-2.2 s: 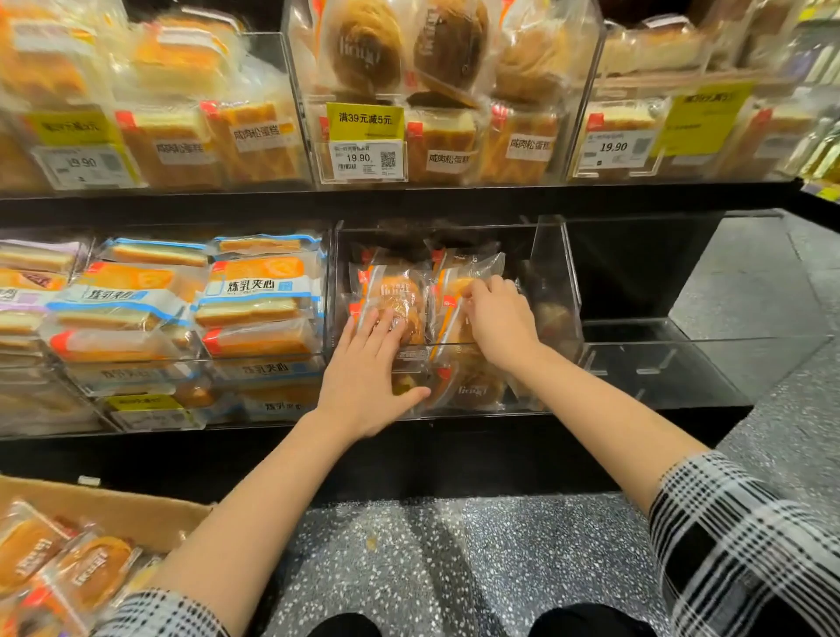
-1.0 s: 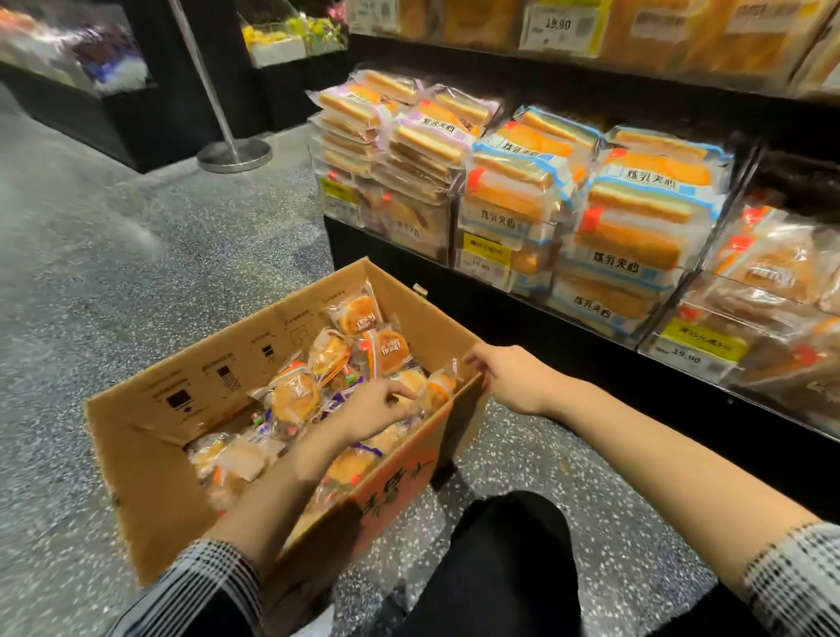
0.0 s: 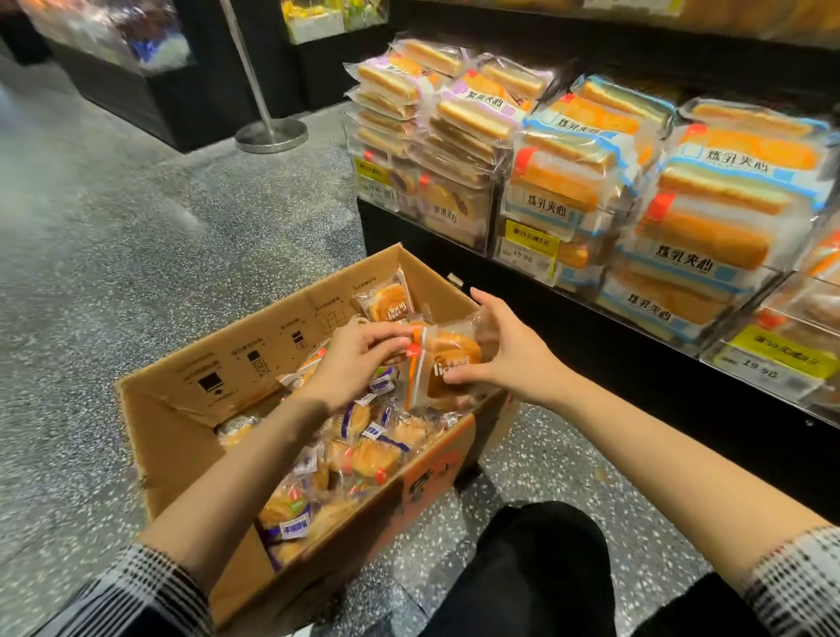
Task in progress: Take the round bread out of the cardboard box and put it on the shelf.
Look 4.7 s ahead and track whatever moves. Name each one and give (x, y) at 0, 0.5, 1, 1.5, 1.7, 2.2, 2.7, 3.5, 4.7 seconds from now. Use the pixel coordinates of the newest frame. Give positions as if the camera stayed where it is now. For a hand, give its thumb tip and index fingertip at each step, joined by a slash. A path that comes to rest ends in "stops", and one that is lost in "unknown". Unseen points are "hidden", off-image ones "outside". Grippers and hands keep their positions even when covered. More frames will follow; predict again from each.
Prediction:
round bread in clear and orange wrapper: (446, 361) (450, 370) (451, 371) (514, 341) (629, 337) outside hidden outside hidden
round bread in clear and orange wrapper: (307, 372) (319, 381) (322, 384) (383, 342) (465, 305) (780, 327) outside outside outside
left hand: (404, 340)/(422, 325) (323, 402)/(306, 407) (333, 383)/(306, 389) (378, 349)/(386, 335) (439, 296)/(504, 301) (692, 298)/(766, 293) outside outside outside
right hand: (439, 380)/(463, 291) (438, 374)/(465, 322) (437, 382)/(470, 321) (501, 339)/(562, 277) (604, 331)/(656, 267) outside outside outside outside

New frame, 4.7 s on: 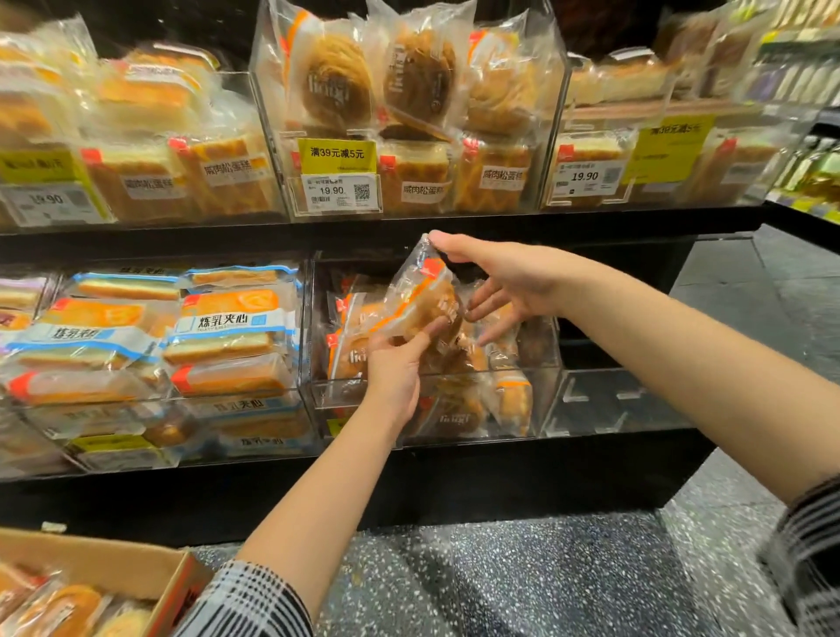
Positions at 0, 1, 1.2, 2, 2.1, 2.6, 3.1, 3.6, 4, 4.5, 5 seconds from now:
round bread in clear and orange wrapper: (420, 305) (505, 324) (503, 323) (505, 328) (503, 330) (521, 336) stops
round bread in clear and orange wrapper: (63, 612) (63, 612) (63, 612) (63, 612) (63, 612) (63, 612) (63, 612) (63, 612) outside outside outside
left hand: (445, 323)/(435, 307) (466, 368)/(463, 329) (455, 343)/(447, 311) (467, 352)/(450, 309) (448, 361)/(443, 318) (169, 561)/(203, 535) outside outside outside outside outside
right hand: (428, 237)/(451, 262) (513, 323)/(513, 304) (514, 325)/(508, 307) (502, 353)/(486, 336) (490, 339)/(479, 324) (255, 434)/(234, 448) outside outside outside outside outside

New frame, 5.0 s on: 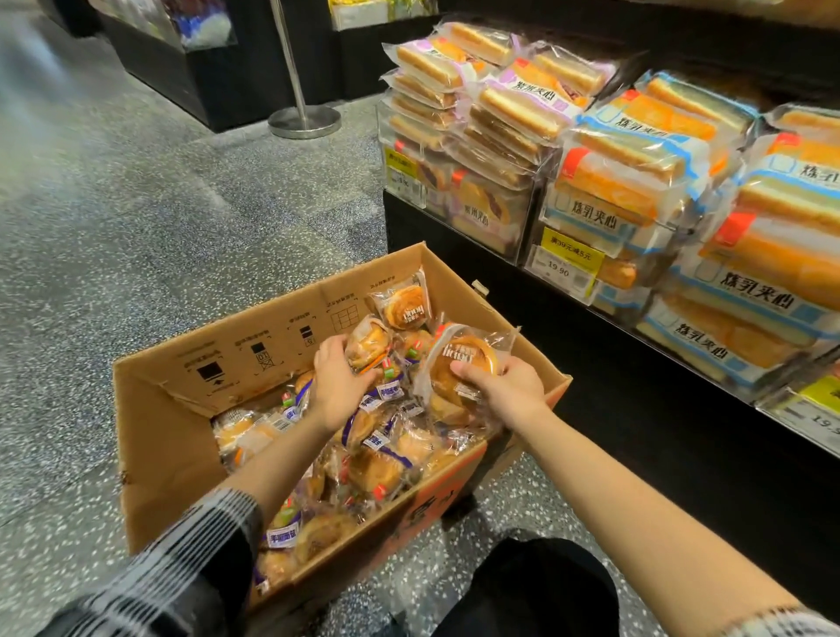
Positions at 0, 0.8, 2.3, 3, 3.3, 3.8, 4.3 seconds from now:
round bread in clear and orange wrapper: (462, 366) (484, 361) outside outside outside outside outside
round bread in clear and orange wrapper: (366, 344) (368, 339) outside outside outside outside outside
left hand: (380, 368)/(348, 338) (351, 337)/(345, 331) outside/(823, 210) outside outside outside outside
right hand: (448, 364)/(465, 364) (471, 365)/(487, 364) outside outside outside outside outside

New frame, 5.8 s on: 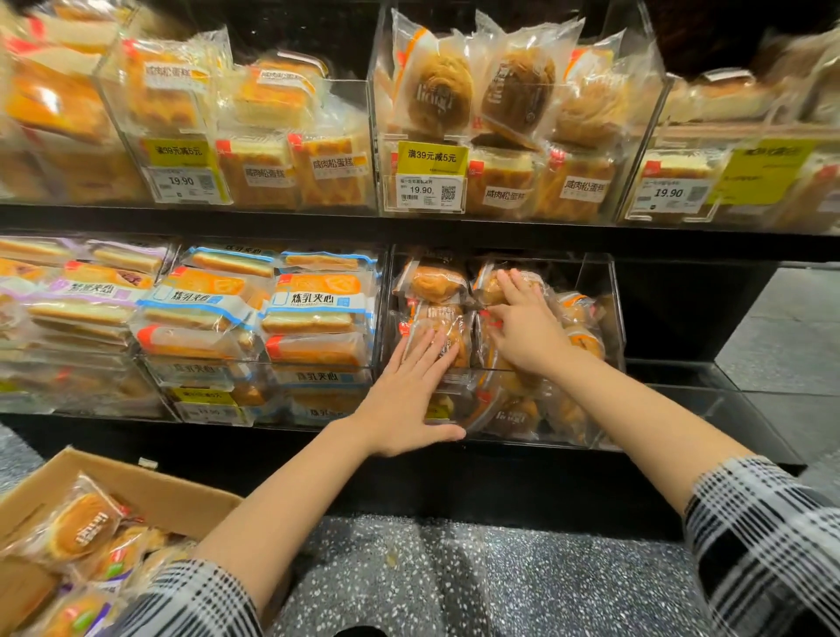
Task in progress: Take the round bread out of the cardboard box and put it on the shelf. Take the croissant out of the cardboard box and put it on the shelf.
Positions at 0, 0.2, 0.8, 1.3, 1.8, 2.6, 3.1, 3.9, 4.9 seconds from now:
round bread in clear and orange wrapper: (81, 524) (81, 524) (81, 524) (81, 524) (81, 524) (81, 524) (81, 524) (78, 536) (353, 416)
dark round bread in clear and orange wrapper: hidden hidden hidden hidden outside outside outside outside (248, 458)
left hand: (468, 426)/(458, 339) (412, 471)/(426, 411) outside/(79, 629) outside outside outside outside outside (240, 463)/(237, 450)
right hand: (486, 321)/(484, 306) (466, 324)/(462, 317) (102, 546)/(89, 535) outside outside outside (92, 565)/(108, 529) (32, 572)/(96, 506) (357, 384)/(355, 397)

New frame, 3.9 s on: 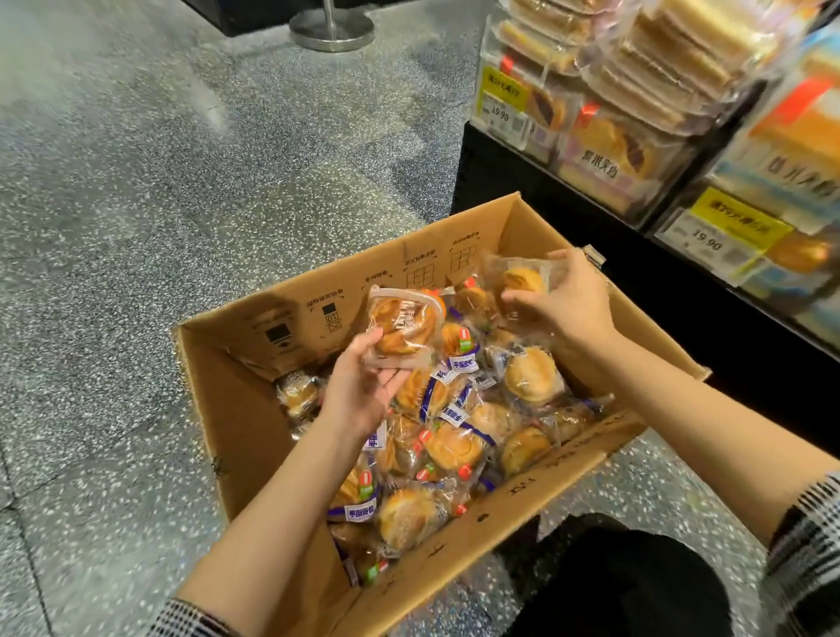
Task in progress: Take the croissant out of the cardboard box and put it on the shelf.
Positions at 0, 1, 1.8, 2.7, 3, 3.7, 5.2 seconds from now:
round bread in clear and orange wrapper: (521, 284) outside outside outside outside outside outside
dark round bread in clear and orange wrapper: (402, 324) outside outside outside outside outside hidden
left hand: (387, 332)/(396, 335) outside outside outside outside outside outside
right hand: (498, 291)/(541, 267) outside outside outside outside outside outside

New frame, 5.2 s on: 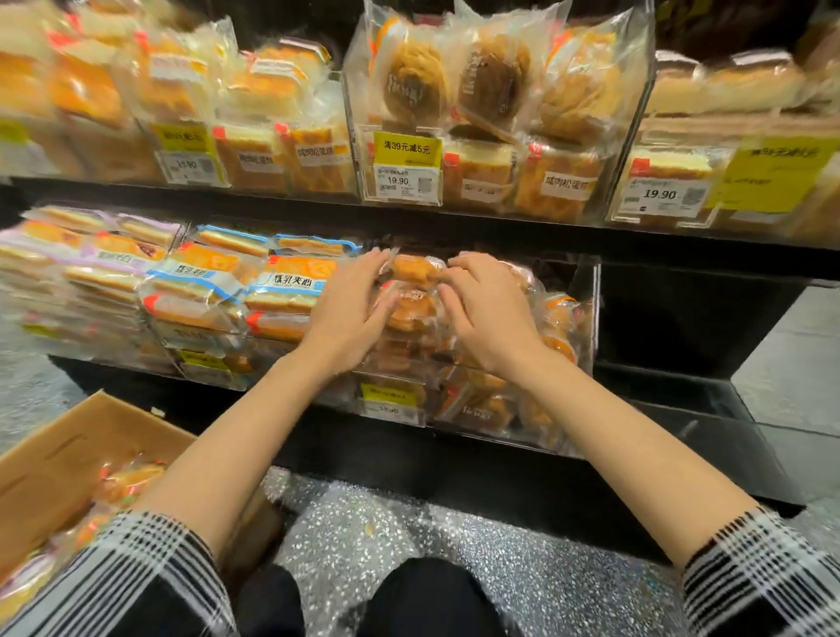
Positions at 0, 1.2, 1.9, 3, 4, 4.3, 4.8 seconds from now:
croissant in purple-striped wrapper: hidden outside outside outside (246, 394) (403, 355) (531, 293)
croissant in purple-striped wrapper: hidden outside (87, 622) (56, 632) (321, 395) (516, 337) (650, 328)
left hand: (399, 289)/(389, 250) outside outside outside (199, 390)/(233, 374) (395, 378)/(405, 345) (540, 318)/(505, 292)
right hand: (439, 283)/(438, 278) (96, 608)/(110, 584) outside/(89, 618) (32, 635)/(82, 610) (314, 402)/(318, 387) (526, 350)/(514, 338) (641, 336)/(660, 319)

